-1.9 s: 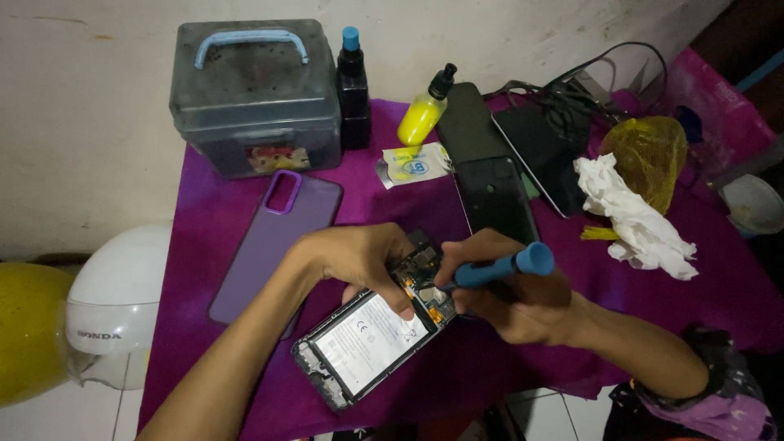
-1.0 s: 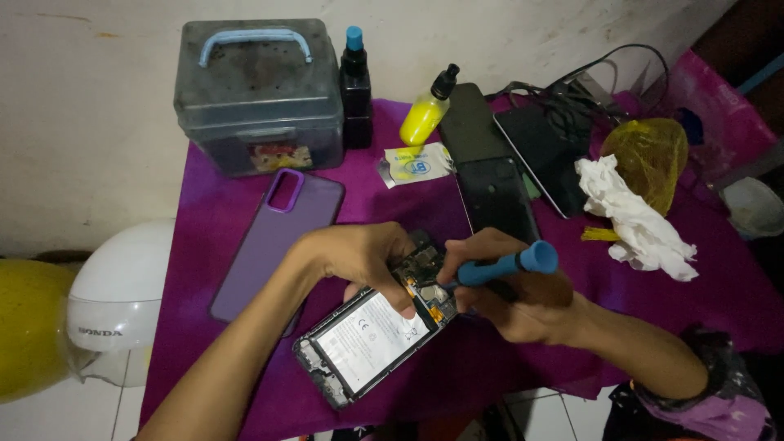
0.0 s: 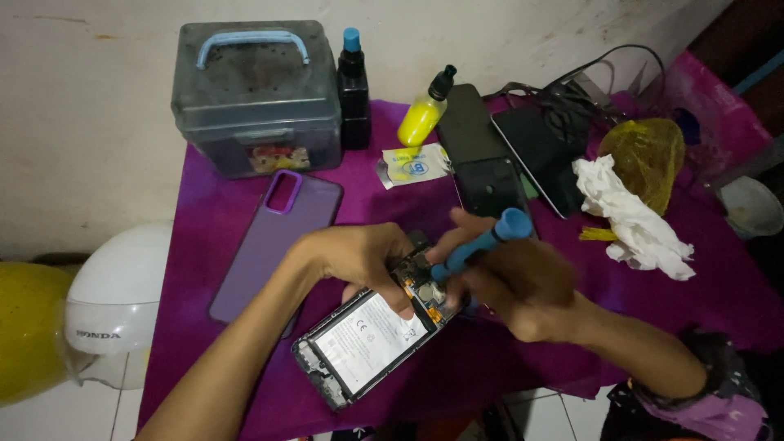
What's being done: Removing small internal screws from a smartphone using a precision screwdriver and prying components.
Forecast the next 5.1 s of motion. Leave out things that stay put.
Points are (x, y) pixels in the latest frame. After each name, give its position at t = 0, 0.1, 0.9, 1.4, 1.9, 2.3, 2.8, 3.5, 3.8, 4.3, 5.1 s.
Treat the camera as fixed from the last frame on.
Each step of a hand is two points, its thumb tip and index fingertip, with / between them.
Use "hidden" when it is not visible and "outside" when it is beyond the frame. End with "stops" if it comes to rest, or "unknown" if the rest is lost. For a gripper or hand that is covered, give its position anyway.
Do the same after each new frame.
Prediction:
blue precision screwdriver: (478, 246) (484, 250) (499, 259) (521, 233) (504, 264) (502, 266) (505, 265) (506, 269) (507, 268) (500, 287) (478, 265)
right hand: (444, 295)/(450, 281) (440, 290)/(449, 282) (435, 297)/(422, 250) (454, 262)/(450, 247) (432, 284)/(434, 265) (428, 289)/(430, 270) (434, 287)/(436, 272) (427, 286)/(429, 273) (430, 288)/(435, 272) (438, 297)/(433, 278) (432, 287)/(421, 265)

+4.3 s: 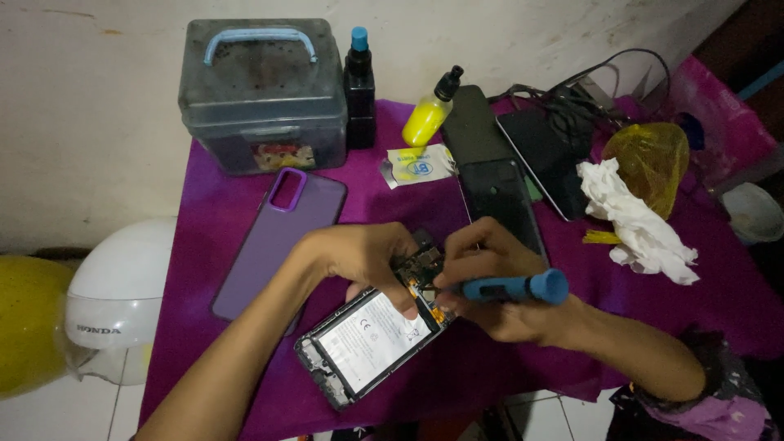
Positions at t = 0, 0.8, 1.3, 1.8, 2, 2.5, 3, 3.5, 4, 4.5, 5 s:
blue precision screwdriver: (505, 289) (482, 266) (518, 262) (438, 305) (426, 313) (420, 322) (421, 335) (425, 335) (439, 285) (437, 310) (420, 324)
right hand: (441, 298)/(438, 278) (436, 288)/(425, 266) (472, 274)/(466, 264) (440, 298)/(415, 282) (433, 307)/(406, 256) (450, 283)/(418, 284) (439, 291)/(428, 303) (419, 294)/(431, 306) (451, 282)/(440, 255) (437, 306)/(421, 263) (449, 294)/(424, 268)

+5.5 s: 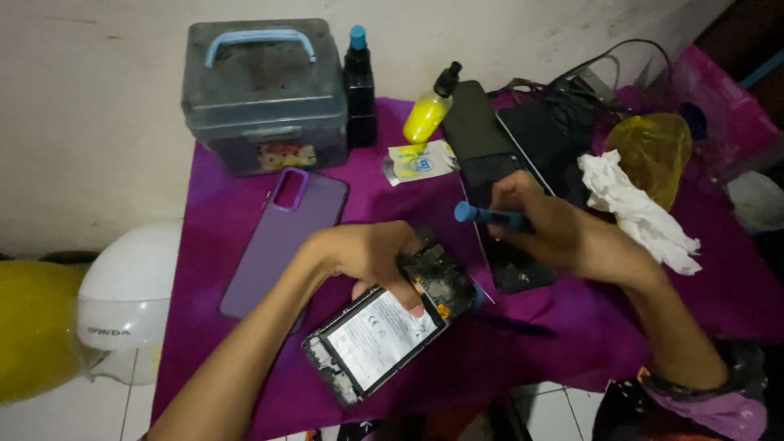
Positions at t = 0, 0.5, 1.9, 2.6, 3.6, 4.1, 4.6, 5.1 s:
blue precision screwdriver: (492, 217) (491, 227) (442, 230) stops
thin metal prying pin: (485, 293) (485, 293) (485, 293) (485, 293) (484, 286) (488, 263) (479, 257) (470, 250)
left hand: (417, 309)/(407, 293) (430, 310)/(411, 293) (427, 315)/(409, 301) (411, 329)/(403, 305) (421, 340)/(405, 305) (413, 327)/(401, 317) (416, 327)/(402, 307) (410, 324)/(402, 305)
right hand: (499, 237)/(498, 199) (507, 244)/(499, 211) (451, 253)/(445, 227) (469, 262)/(463, 253) (482, 283)/(479, 275) (513, 289)/(494, 283) (451, 283)/(444, 280) (439, 279)/(436, 266)

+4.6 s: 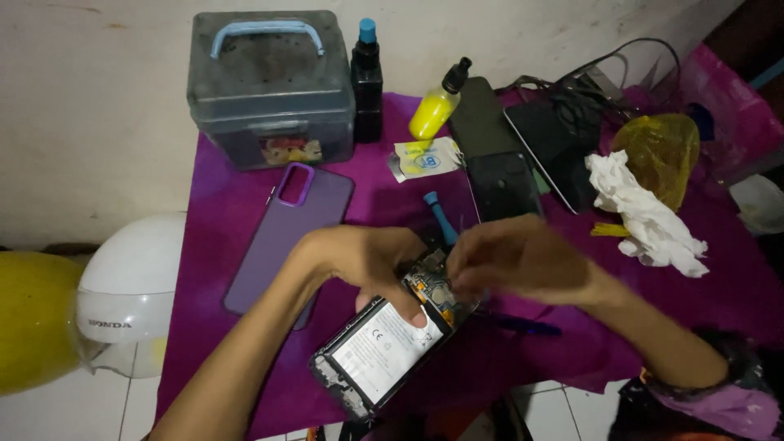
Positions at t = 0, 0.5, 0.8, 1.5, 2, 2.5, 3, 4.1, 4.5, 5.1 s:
thin metal prying pin: (487, 258) (478, 251) (479, 259) (477, 250) (476, 253) (472, 239) (473, 237) hidden hidden hidden
left hand: (422, 328)/(407, 307) (415, 324)/(407, 305) (420, 316)/(410, 302) (431, 311)/(417, 303) (433, 301)/(417, 300) (417, 270)/(418, 283) (414, 264)/(417, 274) (392, 294)/(419, 279) (423, 267)/(417, 280) (430, 269)/(419, 283)
right hand: (458, 284)/(451, 281) (445, 279)/(442, 266) (439, 279)/(448, 275) (436, 276)/(443, 274) (435, 276)/(443, 272) (432, 272)/(438, 264) (433, 271)/(438, 262) (460, 274)/(468, 277) (453, 294)/(460, 292) (481, 250)/(466, 237)

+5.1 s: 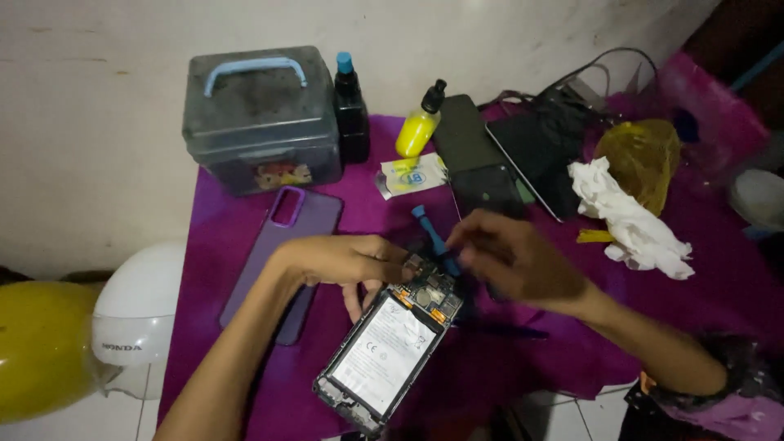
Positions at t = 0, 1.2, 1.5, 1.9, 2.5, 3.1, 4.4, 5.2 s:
small dark phone motherboard: (430, 288) (425, 275) (425, 276) (426, 275) (426, 282) (427, 283) (436, 285) (461, 230)
left hand: (414, 280)/(406, 294) (398, 319)/(406, 281) (400, 324)/(409, 288) (394, 323)/(410, 291) (402, 328)/(407, 296) (398, 322)/(404, 291) (398, 321)/(421, 265) (418, 249)/(428, 202)
right hand: (462, 259)/(448, 247) (450, 315)/(438, 261) (451, 315)/(443, 262) (444, 316)/(439, 264) (449, 327)/(447, 274) (453, 327)/(414, 262) (452, 279)/(441, 262) (477, 226)/(479, 208)

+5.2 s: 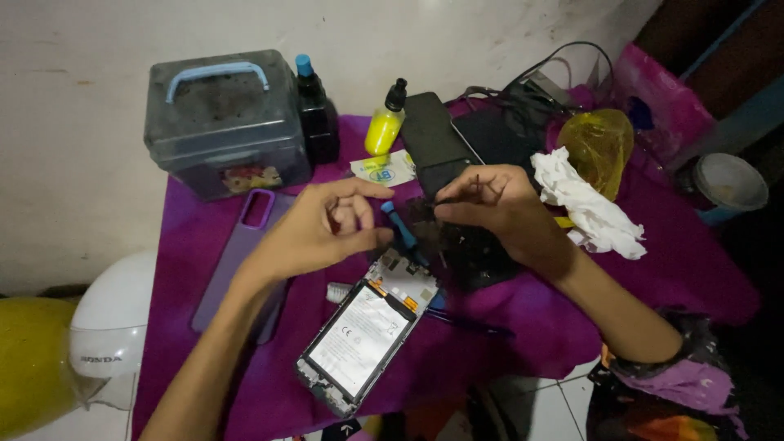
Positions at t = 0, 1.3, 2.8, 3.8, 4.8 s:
thin metal prying pin: (486, 187) hidden hidden (591, 126) (590, 134)
small dark phone motherboard: (425, 220) (422, 217) (436, 207) (503, 126) (499, 129)
left hand: (383, 240)/(392, 196) (381, 225)/(387, 215) (390, 292)/(390, 282) (469, 242)/(460, 233) (477, 243)/(457, 236)
right hand: (440, 216)/(441, 199) (433, 216)/(443, 212) (450, 203)/(456, 200) (527, 123)/(538, 115) (523, 128)/(534, 120)

